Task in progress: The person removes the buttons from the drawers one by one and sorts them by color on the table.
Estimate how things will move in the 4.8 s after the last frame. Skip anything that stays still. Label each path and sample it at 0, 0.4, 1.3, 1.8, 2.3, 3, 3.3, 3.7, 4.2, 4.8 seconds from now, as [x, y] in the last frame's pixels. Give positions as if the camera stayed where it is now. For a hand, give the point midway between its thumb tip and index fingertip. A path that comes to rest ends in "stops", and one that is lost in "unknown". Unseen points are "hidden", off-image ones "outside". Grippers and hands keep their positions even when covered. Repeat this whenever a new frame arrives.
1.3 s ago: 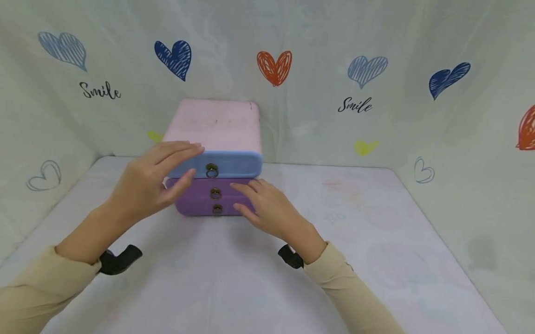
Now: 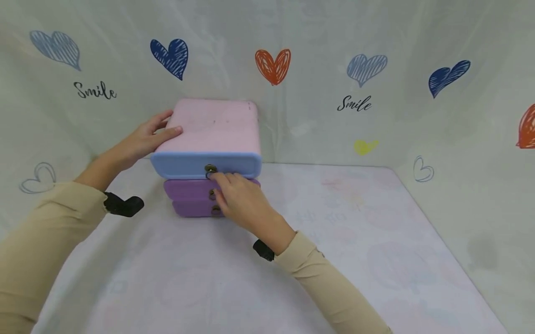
light blue drawer with ring pull: [206, 165] [207, 166] [206, 167] [205, 171] [204, 180] [201, 196] [199, 202] [200, 209] stops
right hand: [209, 185] [207, 185] [206, 186] [203, 192] [204, 203] [200, 229] [197, 240] [195, 253] [195, 261] [198, 259]

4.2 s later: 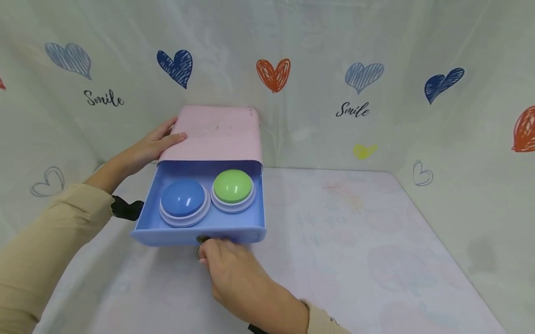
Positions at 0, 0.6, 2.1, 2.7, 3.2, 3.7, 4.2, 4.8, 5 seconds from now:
green button with white base: [232, 190] [232, 190] [231, 191] [230, 190] [229, 188] [240, 180] [270, 176] [297, 182] [298, 187]
right hand: [198, 260] [202, 258] [217, 195] [215, 196] [213, 194] [226, 185] [257, 180] [287, 183] [289, 188]

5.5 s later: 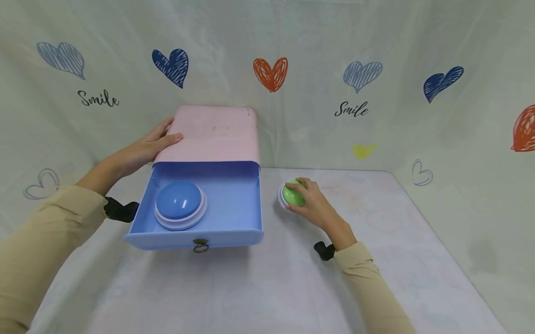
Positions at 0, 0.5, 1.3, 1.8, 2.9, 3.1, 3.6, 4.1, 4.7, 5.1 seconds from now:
right hand: [284, 197] [288, 200] [291, 198] [290, 199] [258, 189] [233, 200] [182, 207] [163, 204] [163, 209] [165, 209]

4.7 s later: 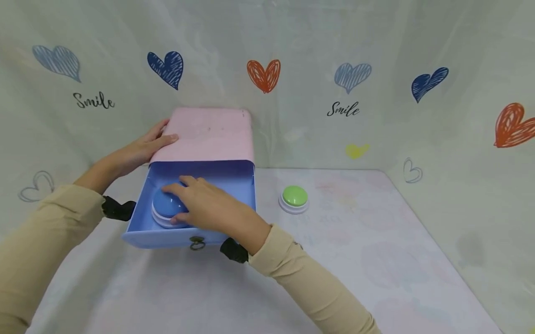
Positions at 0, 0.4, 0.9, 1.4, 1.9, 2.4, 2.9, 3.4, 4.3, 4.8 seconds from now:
blue button with white base: [175, 204] [176, 204] [184, 196] [207, 189] [264, 179] [312, 182] [326, 189] [329, 194] [328, 197] [328, 198]
right hand: [160, 207] [162, 207] [167, 199] [192, 191] [255, 180] [306, 181] [321, 187] [327, 191] [326, 194] [327, 196]

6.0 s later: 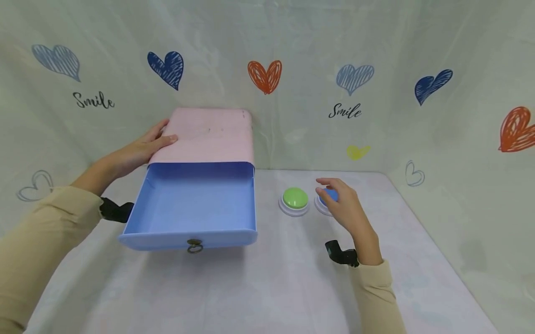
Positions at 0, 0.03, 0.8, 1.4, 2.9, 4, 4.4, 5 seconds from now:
light blue drawer with ring pull: [193, 210] [193, 210] [193, 210] [193, 210] [193, 209] [195, 201] [196, 195] [197, 187]
right hand: [316, 187] [314, 187] [246, 243] [197, 268] [191, 264] [193, 242] [194, 227] [196, 210]

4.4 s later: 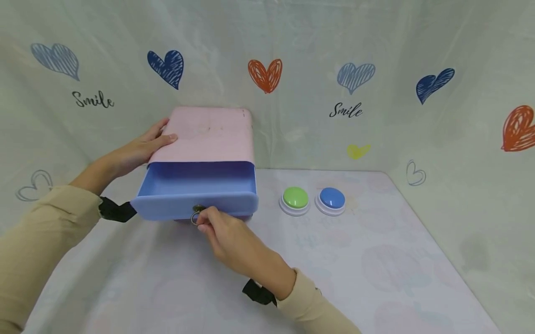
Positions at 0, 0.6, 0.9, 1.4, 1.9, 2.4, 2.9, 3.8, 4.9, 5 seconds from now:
light blue drawer with ring pull: [196, 195] [197, 186] [198, 182] [200, 174] stops
right hand: [194, 227] [196, 210] [196, 203] [200, 192] [200, 188] [199, 189] [206, 208] [204, 212] [203, 223] [203, 224]

